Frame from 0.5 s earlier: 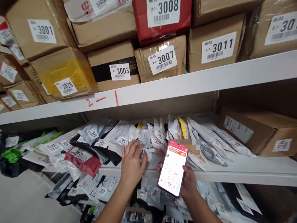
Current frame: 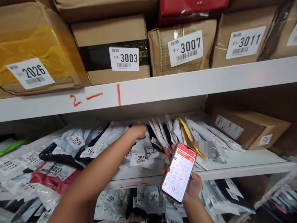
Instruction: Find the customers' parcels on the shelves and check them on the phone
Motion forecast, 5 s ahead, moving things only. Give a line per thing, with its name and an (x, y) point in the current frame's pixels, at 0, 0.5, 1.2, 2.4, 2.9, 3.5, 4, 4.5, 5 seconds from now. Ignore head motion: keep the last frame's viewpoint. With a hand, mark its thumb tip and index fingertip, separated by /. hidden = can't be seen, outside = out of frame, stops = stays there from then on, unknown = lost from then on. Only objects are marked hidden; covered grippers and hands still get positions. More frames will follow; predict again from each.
smartphone: (179, 173) (171, 171) (173, 174) outside hidden hidden hidden hidden hidden
white mailer labeled 3001: hidden hidden (142, 144) outside hidden hidden hidden hidden hidden
right hand: (194, 172)/(177, 148) (184, 171)/(174, 147) (184, 176)/(169, 160) outside unknown

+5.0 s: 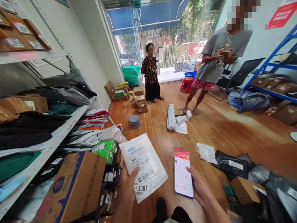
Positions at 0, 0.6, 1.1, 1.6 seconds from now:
smartphone: (183, 175) (188, 128) (181, 104) (168, 98)
white mailer labeled 3001: (143, 166) (159, 116) (161, 102) (156, 105)
left hand: (139, 166)/(131, 158) (155, 117)/(149, 113) (160, 103)/(153, 103) (157, 106)/(152, 104)
right hand: (185, 168)/(182, 165) (188, 121)/(186, 125) (183, 99)/(178, 103) (170, 92)/(165, 96)

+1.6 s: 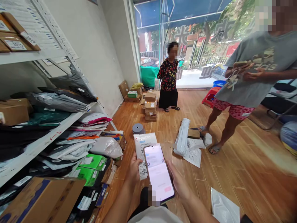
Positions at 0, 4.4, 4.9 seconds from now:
smartphone: (158, 173) (67, 123) (35, 85)
white mailer labeled 3001: (145, 154) outside hidden
left hand: (144, 160)/(140, 149) outside unknown
right hand: (167, 160)/(157, 157) (69, 120)/(65, 122) (39, 82)/(31, 84)

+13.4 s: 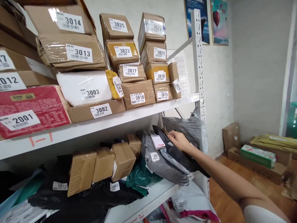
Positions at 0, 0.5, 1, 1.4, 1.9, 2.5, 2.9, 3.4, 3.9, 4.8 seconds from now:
smartphone: (158, 142) (158, 143) (155, 169) outside outside outside outside outside outside outside
right hand: (168, 136)/(167, 137) (154, 148)/(158, 144) (157, 175)/(152, 168) outside outside outside outside outside outside outside

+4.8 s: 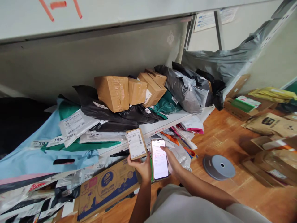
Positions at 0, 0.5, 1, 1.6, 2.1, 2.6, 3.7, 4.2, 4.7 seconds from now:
right hand: (160, 147)/(156, 149) (161, 146)/(156, 149) (158, 145)/(155, 149) (157, 151)/(154, 150) (162, 162)/(154, 154) (160, 176)/(155, 148) stops

